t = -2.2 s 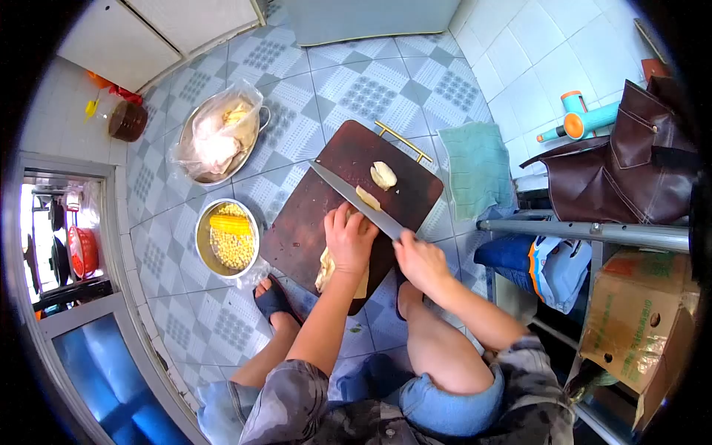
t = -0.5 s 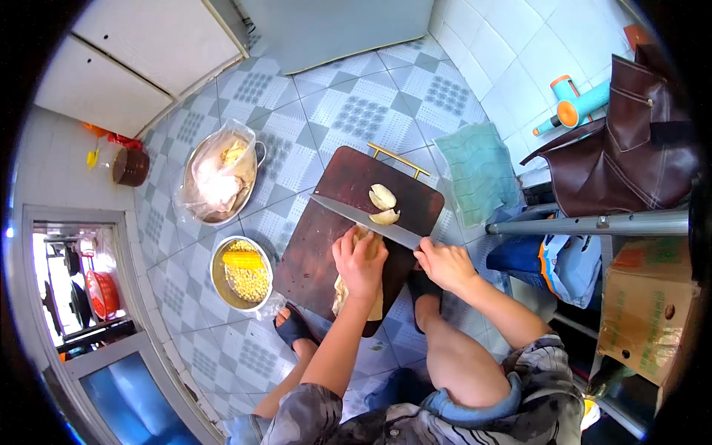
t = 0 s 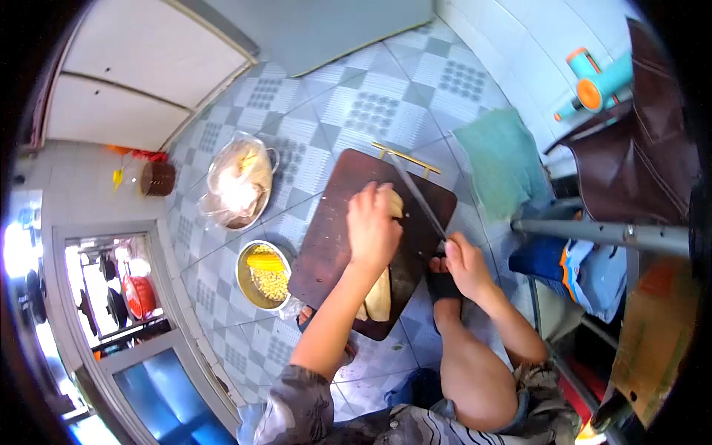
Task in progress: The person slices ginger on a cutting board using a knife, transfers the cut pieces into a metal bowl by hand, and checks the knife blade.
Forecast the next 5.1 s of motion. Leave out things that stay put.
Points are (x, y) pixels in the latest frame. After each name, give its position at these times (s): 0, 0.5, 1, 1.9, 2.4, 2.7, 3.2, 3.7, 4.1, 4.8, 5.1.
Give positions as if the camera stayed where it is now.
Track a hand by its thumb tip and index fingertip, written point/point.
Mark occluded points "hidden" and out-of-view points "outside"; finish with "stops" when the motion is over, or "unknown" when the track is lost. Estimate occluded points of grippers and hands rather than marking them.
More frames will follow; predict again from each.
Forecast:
long kitchen knife with black handle: (422, 202) (425, 199) (401, 207) (394, 198) (373, 242) (368, 244) (377, 243) (386, 246) (363, 231) (377, 236) (368, 229)
large pale ginger piece: (377, 291) (377, 291) (377, 291) (377, 291) (360, 286) (359, 287) (360, 284) (362, 287) (362, 286) stops
small bunch of ginger slices: (393, 204) (380, 204) (242, 155) hidden hidden hidden hidden hidden hidden hidden hidden
left hand: (392, 216)/(386, 193) (381, 211)/(376, 202) (238, 157)/(234, 156) (292, 191)/(294, 187) (383, 262)/(371, 247) (385, 262)/(365, 245) (385, 258)/(363, 240) (388, 257)/(368, 238) (383, 252)/(366, 237) stops
right hand: (448, 242)/(448, 246) (447, 234)/(442, 251) (430, 243)/(432, 241) (424, 237)/(429, 232) (418, 277)/(427, 270) (411, 282)/(424, 276) (414, 282)/(425, 275) (422, 285)/(433, 276) (402, 265)/(413, 258) (415, 271)/(428, 262) (407, 265)/(422, 256)

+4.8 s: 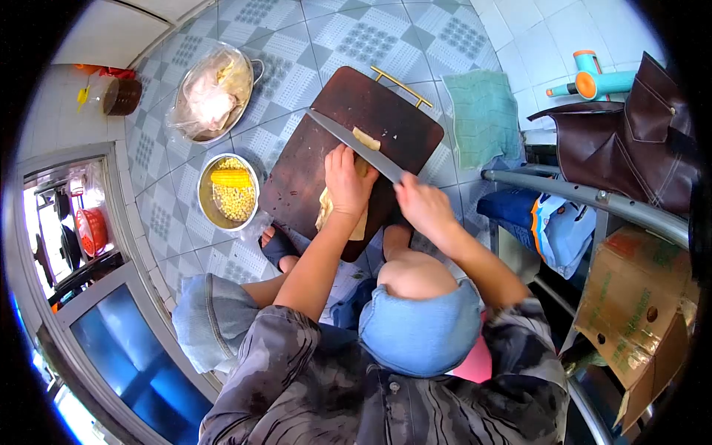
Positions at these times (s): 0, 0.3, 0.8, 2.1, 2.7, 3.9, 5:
long kitchen knife with black handle: (364, 151) (356, 143) (365, 148) (345, 130) (338, 124) (338, 124) (393, 91)
large pale ginger piece: (337, 201) (340, 198) (342, 196) (345, 194) (346, 191) (356, 179) (351, 170)
ginger slice: hidden hidden hidden (363, 134) (363, 134) (363, 134) (240, 89)
left hand: (370, 166)/(354, 146) (368, 165)/(351, 146) (370, 164)/(354, 145) (371, 163)/(355, 145) (370, 158)/(356, 144) (358, 149)/(347, 143) (244, 82)/(246, 82)
right hand: (397, 190)/(411, 184) (391, 183)/(405, 178) (398, 187)/(414, 181) (380, 166)/(395, 160) (371, 159)/(388, 155) (382, 152)/(393, 145) (414, 127)/(408, 144)

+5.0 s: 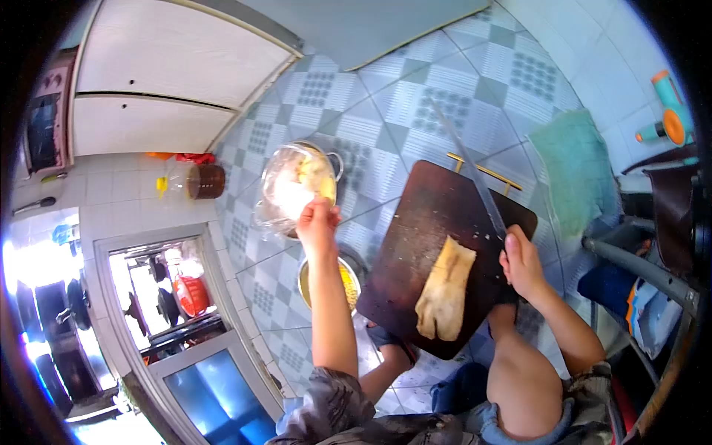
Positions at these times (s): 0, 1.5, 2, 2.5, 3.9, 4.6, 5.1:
long kitchen knife with black handle: (482, 189) (450, 265) (467, 269) (464, 264) (472, 261) (425, 238) (429, 239)
left hand: (321, 199)/(324, 197) (463, 281)/(451, 266) (466, 275)/(452, 262) (466, 275)/(443, 256) stops
right hand: (508, 234)/(504, 249) (491, 302)/(504, 287) (505, 308)/(519, 295) (503, 304)/(518, 291) (509, 305)/(523, 296) (466, 272)/(481, 261) (470, 274)/(486, 262)

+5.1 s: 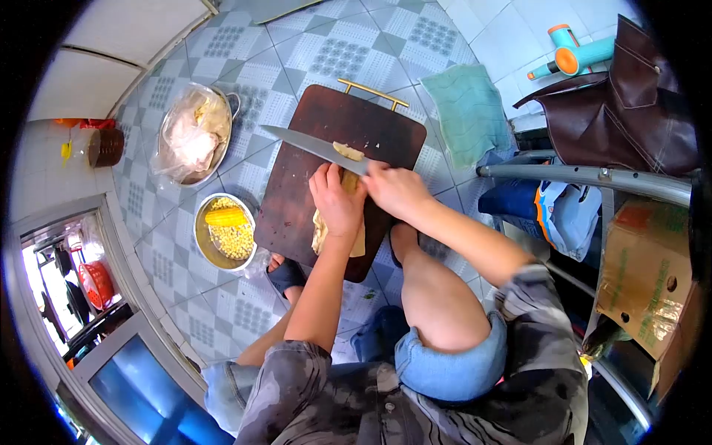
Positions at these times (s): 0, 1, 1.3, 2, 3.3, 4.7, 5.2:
long kitchen knife with black handle: (324, 150) (349, 160) (332, 150) (394, 123) (382, 132) (359, 136) (349, 162)
large pale ginger piece: (337, 211) (343, 207) (343, 208) (353, 194) (342, 197) (347, 193) (346, 201)
ginger slice: (348, 151) (348, 151) (348, 151) (348, 151) (195, 126) hidden hidden
left hand: (358, 181)/(340, 163) (359, 180)/(342, 163) (359, 181)/(343, 162) (374, 164)/(365, 143) (192, 123)/(197, 125) (363, 181)/(352, 163) (364, 184)/(349, 164)
right hand: (367, 180)/(381, 171) (393, 190)/(408, 181) (374, 179)/(387, 168) (415, 153)/(414, 167) (407, 164)/(407, 178) (391, 177)/(402, 173) (393, 199)/(405, 188)

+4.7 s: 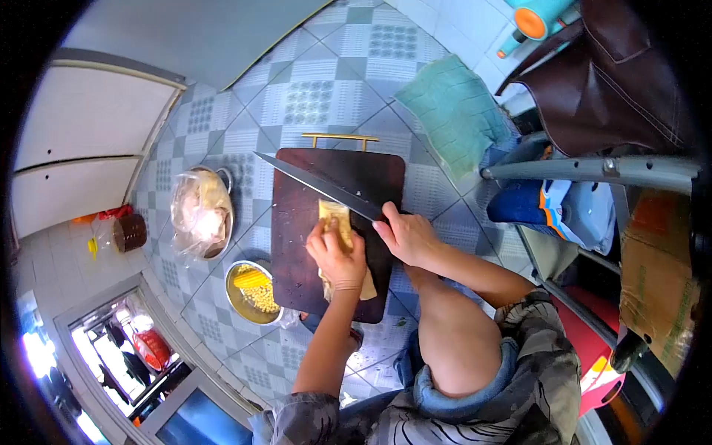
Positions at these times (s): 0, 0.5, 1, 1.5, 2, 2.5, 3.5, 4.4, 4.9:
long kitchen knife with black handle: (334, 192) (330, 222) (306, 221) (317, 218) (315, 216) (309, 211) (298, 208) (323, 205) (324, 203)
large pale ginger piece: (342, 247) (343, 253) (342, 255) (330, 265) (327, 264) (328, 263) (331, 261) stops
left hand: (351, 234)/(335, 221) (355, 235)/(332, 222) (351, 236)/(330, 223) (344, 236)/(323, 226) (343, 234)/(320, 224) (342, 232)/(322, 224) (343, 234)/(329, 229) (341, 232)/(328, 225) (343, 230)/(328, 223)
right hand: (375, 225)/(388, 216) (381, 248)/(392, 233) (352, 240)/(364, 226) (367, 240)/(375, 230) (362, 237)/(372, 228) (356, 233)/(366, 223) (348, 229)/(358, 220) (371, 229)/(380, 221) (372, 228)/(383, 218)

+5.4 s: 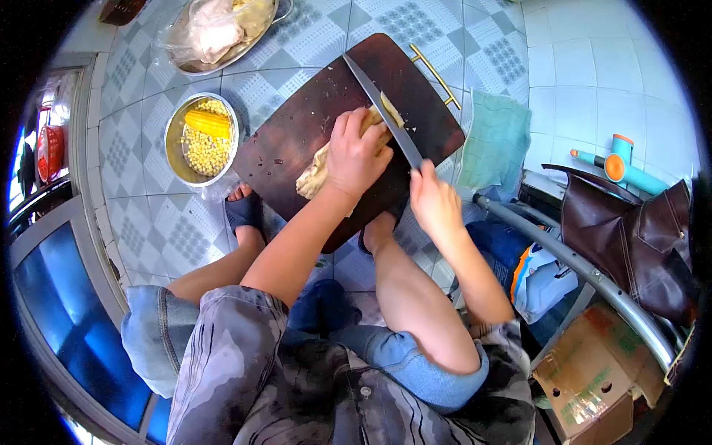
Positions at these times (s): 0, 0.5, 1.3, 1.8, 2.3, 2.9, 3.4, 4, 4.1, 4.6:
long kitchen knife with black handle: (386, 116) (387, 116) (441, 197) (440, 210) (436, 189) (421, 142) (524, 220) hidden hidden hidden
ginger slice: (392, 109) (392, 109) (392, 109) (384, 81) (374, 47) hidden hidden hidden hidden hidden
left hand: (382, 146)/(383, 127) (383, 146)/(382, 127) (386, 146)/(389, 125) (399, 107)/(395, 90) (381, 51)/(360, 45) (212, 8)/(200, 4) unknown
right hand: (413, 177)/(424, 177) (414, 171)/(425, 172) (467, 249)/(472, 254) (464, 262)/(471, 264) (457, 238)/(464, 241) (450, 211)/(454, 218) (503, 319)/(501, 314) unknown

